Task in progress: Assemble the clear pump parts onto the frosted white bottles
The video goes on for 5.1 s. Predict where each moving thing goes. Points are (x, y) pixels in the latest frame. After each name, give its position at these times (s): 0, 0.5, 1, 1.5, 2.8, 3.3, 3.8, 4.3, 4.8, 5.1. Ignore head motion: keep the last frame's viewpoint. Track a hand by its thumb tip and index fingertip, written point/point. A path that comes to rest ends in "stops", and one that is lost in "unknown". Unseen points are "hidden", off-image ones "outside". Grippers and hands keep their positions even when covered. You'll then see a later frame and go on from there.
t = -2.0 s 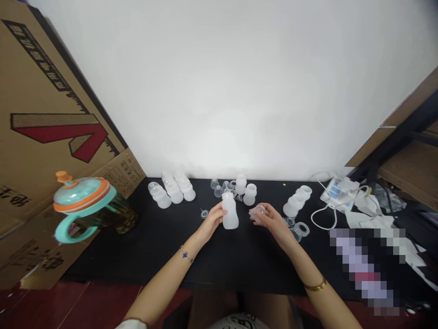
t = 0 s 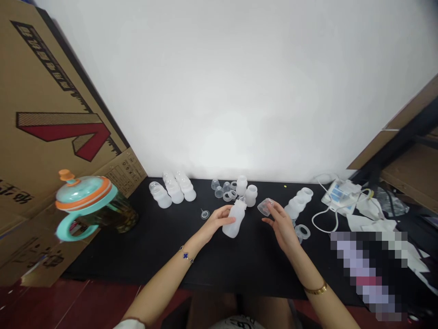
frosted white bottle: (235, 219) (239, 228) stops
clear dome cap: (266, 207) (266, 205) (260, 209) (256, 213) stops
left hand: (236, 219)/(239, 209) (242, 230)/(244, 218) (242, 232)/(245, 219) stops
right hand: (269, 204)/(267, 200) (271, 203)/(268, 201) (265, 207)/(261, 203) (261, 209)/(258, 205) stops

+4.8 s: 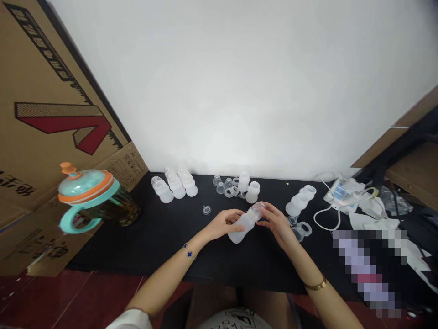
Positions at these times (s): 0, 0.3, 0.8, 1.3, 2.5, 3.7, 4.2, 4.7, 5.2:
frosted white bottle: (242, 228) (241, 227) (241, 227) (241, 227) (240, 217) (241, 206) (244, 198) (245, 197) (246, 194)
clear dome cap: (257, 211) (257, 211) (257, 211) (256, 211) (257, 210) (250, 221) (246, 219) stops
left hand: (246, 230)/(248, 216) (246, 229)/(247, 216) (246, 229)/(248, 216) (246, 229)/(248, 217) (243, 226)/(244, 208) (240, 216)/(237, 207) (248, 236)/(243, 206) (244, 229)/(242, 209) (243, 229)/(242, 210)
right hand: (262, 207)/(257, 204) (261, 208)/(257, 204) (260, 208)/(258, 204) (259, 210)/(257, 204) (263, 207)/(248, 208) (251, 229)/(250, 211) (247, 229)/(251, 209) stops

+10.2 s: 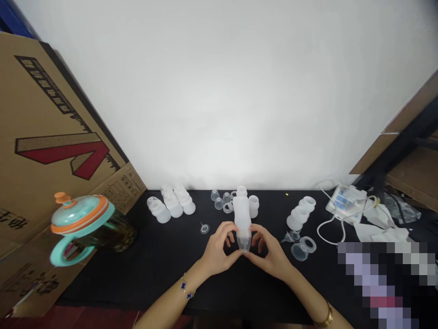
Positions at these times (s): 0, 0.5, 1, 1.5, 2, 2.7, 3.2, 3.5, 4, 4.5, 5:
right hand: (247, 252)/(247, 230) (244, 253)/(246, 230) (244, 256)/(247, 230) (245, 257)/(248, 231) (245, 258)/(248, 233) (246, 259)/(249, 233) (245, 261)/(249, 235) (246, 262)/(249, 236) (246, 261)/(249, 236) (247, 258)/(249, 231) (249, 251)/(250, 227)

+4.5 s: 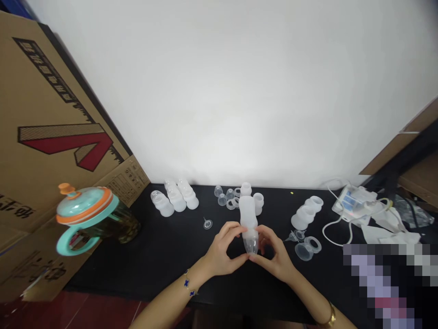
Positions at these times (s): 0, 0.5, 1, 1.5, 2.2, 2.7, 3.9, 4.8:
frosted white bottle: (248, 213) (244, 216) (242, 231) (240, 229) (231, 217) (205, 202) stops
clear dome cap: (251, 243) (253, 239) (262, 228) (242, 205) (233, 203) (205, 193) (201, 194) (201, 194)
left hand: (245, 254)/(247, 231) (250, 255)/(248, 226) (240, 239)/(242, 218) (242, 231)/(244, 224) (235, 226)/(229, 211) (209, 208)/(202, 200) (241, 232)/(239, 235) (249, 246)/(242, 252)
right hand: (251, 256)/(254, 229) (254, 249)/(254, 225) (268, 224)/(253, 224) (254, 233)/(248, 229) (246, 246)/(241, 239) (246, 246)/(241, 240) (247, 234)/(247, 234) (257, 235)/(258, 236)

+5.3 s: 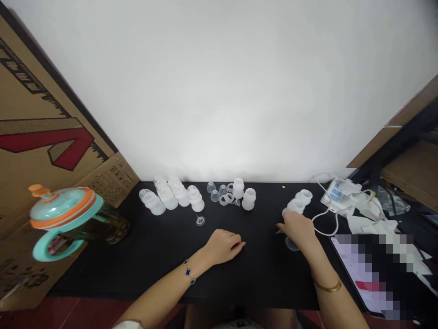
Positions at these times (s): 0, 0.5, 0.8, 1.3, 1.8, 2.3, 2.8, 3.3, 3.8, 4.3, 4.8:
small clear silicone valve: (280, 230) (241, 225) (240, 224) (237, 225) (233, 222) (233, 223) (234, 225) (233, 225) (233, 226) (230, 217) (232, 218)
translucent screw ring: (301, 236) (301, 236) (301, 236) (301, 236) (301, 236) (301, 236) (294, 233) (287, 230) (268, 228) (245, 216) (258, 210)
clear dome cap: (292, 244) (292, 244) (292, 244) (292, 244) (292, 244) (292, 244) (291, 241) (284, 236) (268, 234) (251, 230) (254, 238)
small clear silicone nipple: (289, 227) (289, 227) (289, 227) (289, 227) (289, 227) (289, 227) (286, 226) (280, 224) (264, 224) (256, 220) (247, 217)
left hand: (242, 242)/(236, 247) (240, 232)/(238, 216) (240, 228)/(238, 223) (238, 228)/(237, 225) (232, 224)/(232, 221) (231, 225)/(231, 222) (232, 226)/(232, 223) (233, 226)/(232, 224) (233, 225)/(232, 223) (230, 219)/(229, 217) (231, 220)/(229, 215)
right hand: (280, 223)/(285, 222) (246, 219)/(246, 228) (243, 220)/(242, 228) (242, 222)/(241, 228) (258, 221)/(258, 222) (287, 226)/(294, 218) (285, 233)/(287, 222) (284, 229)/(287, 224) (265, 227)/(265, 223) (241, 213)/(239, 210) (263, 204)/(257, 199)

